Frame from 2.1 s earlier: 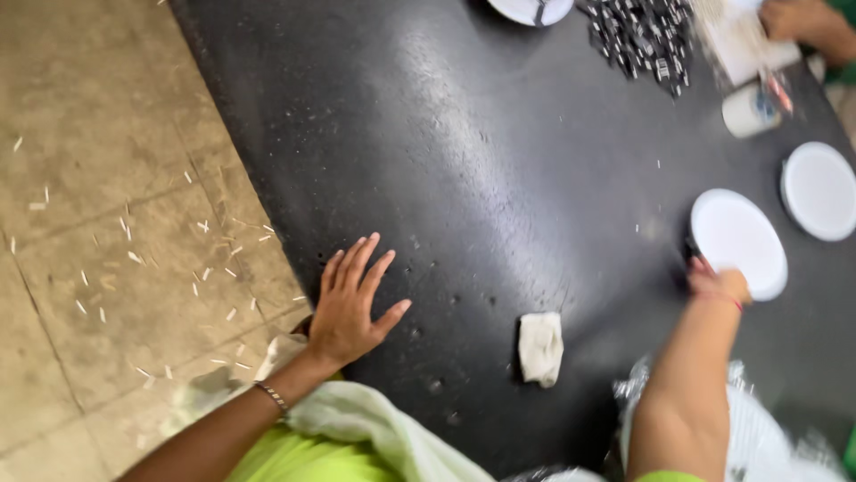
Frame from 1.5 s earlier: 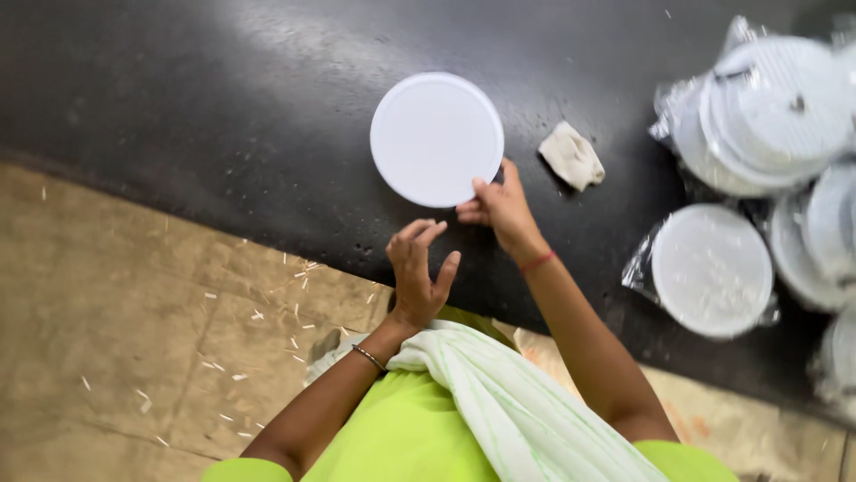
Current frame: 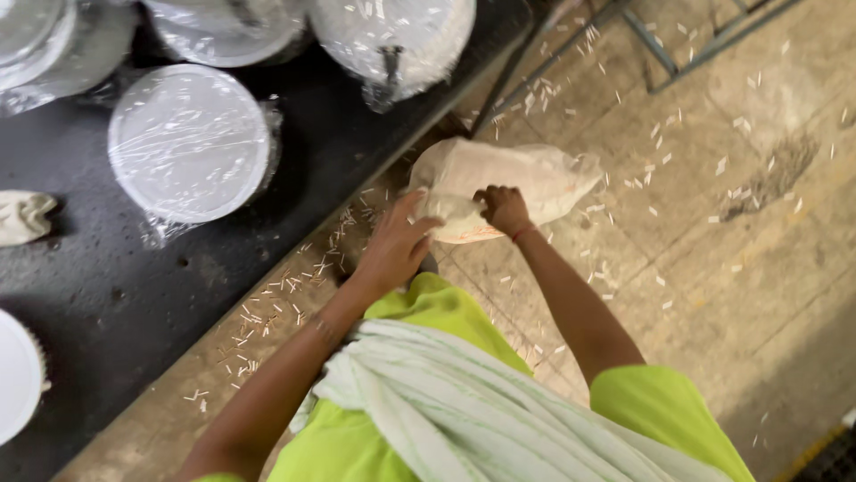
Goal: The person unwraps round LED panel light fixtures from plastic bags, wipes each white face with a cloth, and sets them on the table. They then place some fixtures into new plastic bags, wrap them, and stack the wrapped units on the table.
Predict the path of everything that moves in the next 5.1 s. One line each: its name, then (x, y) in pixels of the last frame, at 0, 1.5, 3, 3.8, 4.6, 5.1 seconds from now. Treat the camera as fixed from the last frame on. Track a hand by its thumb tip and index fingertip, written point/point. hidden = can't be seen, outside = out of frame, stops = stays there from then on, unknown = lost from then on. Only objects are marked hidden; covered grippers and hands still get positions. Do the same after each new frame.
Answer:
clear plastic bag: hidden hidden (62, 457) outside outside outside
white sack with orange print: (506, 187) (558, 204) (436, 225) stops
left hand: (429, 242)/(440, 226) (475, 171)/(528, 121) outside outside outside outside
right hand: (474, 209)/(467, 195) (468, 186)/(475, 178) (143, 411)/(124, 417) outside outside outside

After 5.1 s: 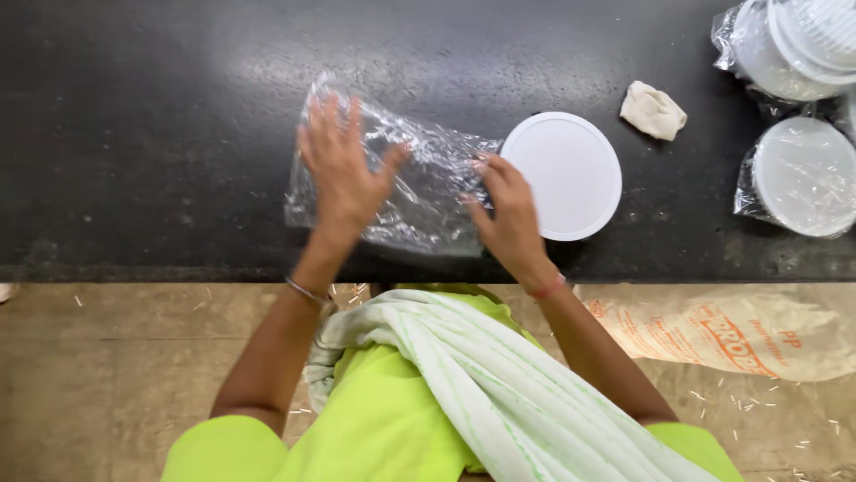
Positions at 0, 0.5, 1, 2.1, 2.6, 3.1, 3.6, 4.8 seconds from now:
round white LED panel light: (559, 175) (569, 158) (533, 213) (423, 191) (383, 178) (427, 157) (503, 229) (527, 232)
clear plastic bag: (399, 177) (383, 195) (385, 189) (381, 177) (384, 183) (432, 176) (518, 196) (539, 215)
left hand: (408, 146)/(349, 93) (446, 207)/(441, 152) (467, 178)/(447, 152) (497, 188)/(489, 153) (396, 272)/(388, 199) (408, 192)/(412, 144) (489, 193)/(487, 173) (548, 208)/(548, 178)
right hand: (464, 203)/(476, 166) (571, 212)/(576, 183) (604, 175)/(580, 176) (490, 184)/(475, 171) (444, 178)/(437, 161) (491, 232)/(477, 197) (554, 183)/(528, 184) (536, 170)/(527, 182)

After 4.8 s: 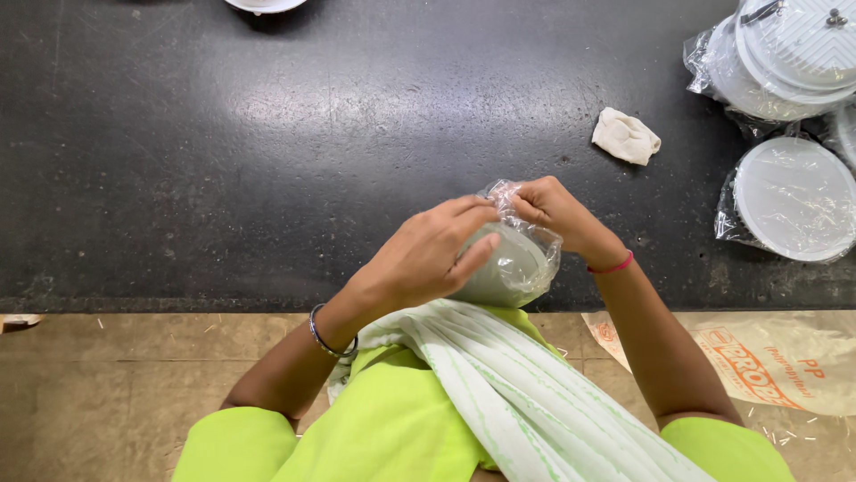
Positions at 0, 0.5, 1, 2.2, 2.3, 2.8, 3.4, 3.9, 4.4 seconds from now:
round white LED panel light: (492, 261) (473, 261) (476, 266) (484, 269) (478, 267) (483, 264) (474, 268) (488, 270) (824, 188)
clear plastic bag: (502, 245) (482, 248) (486, 251) (490, 266) (482, 265) (486, 260) (478, 266) (489, 268) (824, 188)
left hand: (499, 240)/(500, 210) (550, 246)/(527, 215) (490, 214)/(505, 179) (535, 266)/(547, 212) (546, 254)/(561, 225) (487, 215)/(487, 212) (477, 220)/(487, 215) (474, 192)/(493, 184) (579, 226)/(591, 217)
right hand: (504, 198)/(498, 210) (500, 199)/(497, 212) (498, 199)/(487, 212) (503, 223)/(490, 217) (507, 234)/(503, 224) (495, 212)/(481, 209) (507, 217)/(495, 215) (506, 250)/(509, 234) (788, 222)/(814, 205)

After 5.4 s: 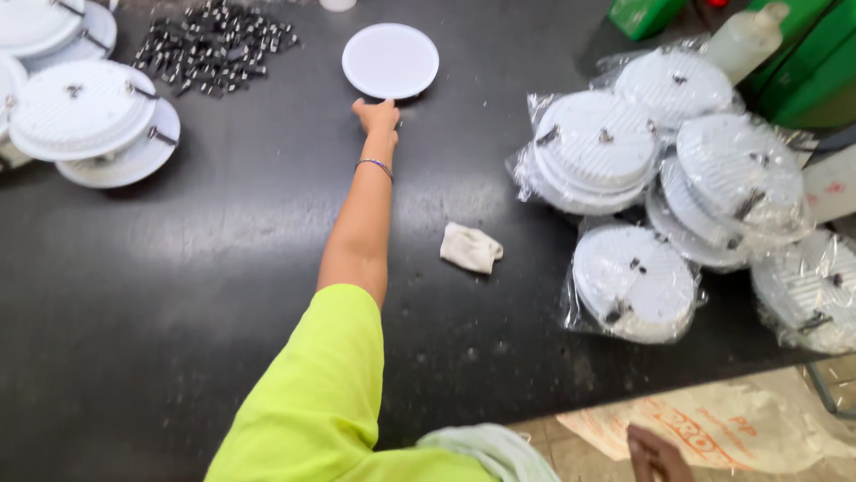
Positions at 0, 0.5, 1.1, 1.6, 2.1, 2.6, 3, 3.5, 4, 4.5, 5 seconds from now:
round white LED panel light: (391, 62) (389, 105) (383, 277) (383, 280) (386, 280) (384, 279) (386, 278) (389, 277) (412, 254) stops
small off-white cloth: (471, 248) (471, 248) (469, 217) (379, 318) (348, 235) (345, 242) (422, 274) (423, 326) (512, 285) (523, 303) (523, 303)
left hand: (393, 87)/(356, 84) (375, 114)/(346, 87) (355, 318)/(324, 284) (368, 331)/(334, 288) (372, 331)/(340, 286) (353, 323)/(337, 283) (357, 319)/(335, 283) (353, 313)/(333, 279) (357, 276)/(323, 247) (641, 368)/(636, 334) (752, 447)/(776, 449)
right hand: (630, 436)/(633, 423) (544, 336)/(538, 324) (473, 220)/(479, 212) (405, 324)/(375, 317) (365, 255)/(341, 241) (369, 266)/(342, 254) (443, 282)/(420, 276) (443, 342)/(417, 331) (530, 284)/(532, 265) (762, 393)/(777, 383) (727, 419)/(712, 402)

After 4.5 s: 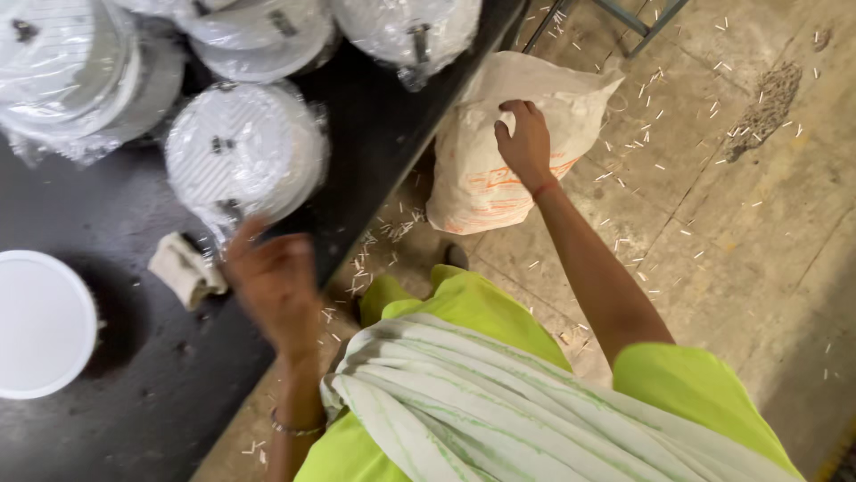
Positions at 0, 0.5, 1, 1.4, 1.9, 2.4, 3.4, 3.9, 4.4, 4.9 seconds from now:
clear plastic bag: hidden hidden hidden hidden hidden hidden (270, 378) (166, 472) (72, 475) outside
white sack with orange print: (515, 141) (536, 141) (545, 194) (554, 210) (571, 202) (527, 149) (472, 166) stops
left hand: (299, 242)/(266, 220) (488, 189)/(504, 174) (501, 179)/(518, 148) (537, 204)/(569, 183) (525, 199)/(562, 160) (498, 159)/(488, 88) (156, 369)/(133, 331) (136, 477)/outside outside outside
right hand: (495, 120)/(499, 100) (507, 155)/(492, 150) (526, 244)/(517, 235) (547, 225)/(554, 227) (508, 220)/(505, 206) (520, 110)/(515, 102) (287, 306)/(249, 329) (118, 481)/(15, 454) outside (84, 424)/outside

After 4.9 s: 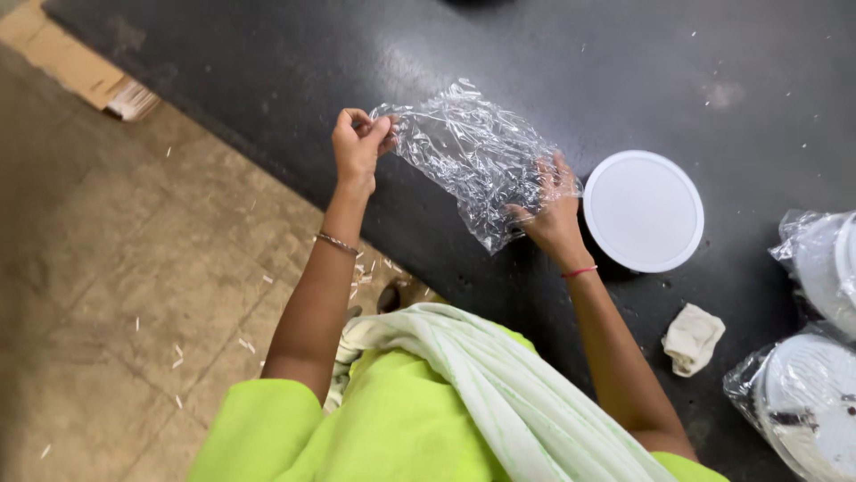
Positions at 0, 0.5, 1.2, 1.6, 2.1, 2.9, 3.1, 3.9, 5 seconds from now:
round white LED panel light: (643, 210) (643, 210) (648, 205) (645, 229) (546, 233) (482, 171) (487, 177) (481, 165) (469, 247)
clear plastic bag: (475, 161) (474, 156) (460, 142) (456, 138) (466, 165) (481, 190) (485, 189) (486, 180) (475, 203)
left hand: (387, 113)/(371, 116) (383, 108)/(367, 65) (490, 206)/(520, 171) (523, 180)/(528, 149) (545, 224)/(548, 190) (427, 233)/(458, 170) (441, 237)/(476, 179) (472, 225)/(467, 221) (463, 153)/(460, 162)
right hand: (504, 207)/(538, 152) (465, 242)/(509, 180) (636, 254)/(640, 221) (733, 243)/(715, 235) (611, 256)/(595, 248) (537, 195)/(528, 188) (534, 216)/(536, 205) (528, 254)/(524, 240) (515, 221)/(506, 206)

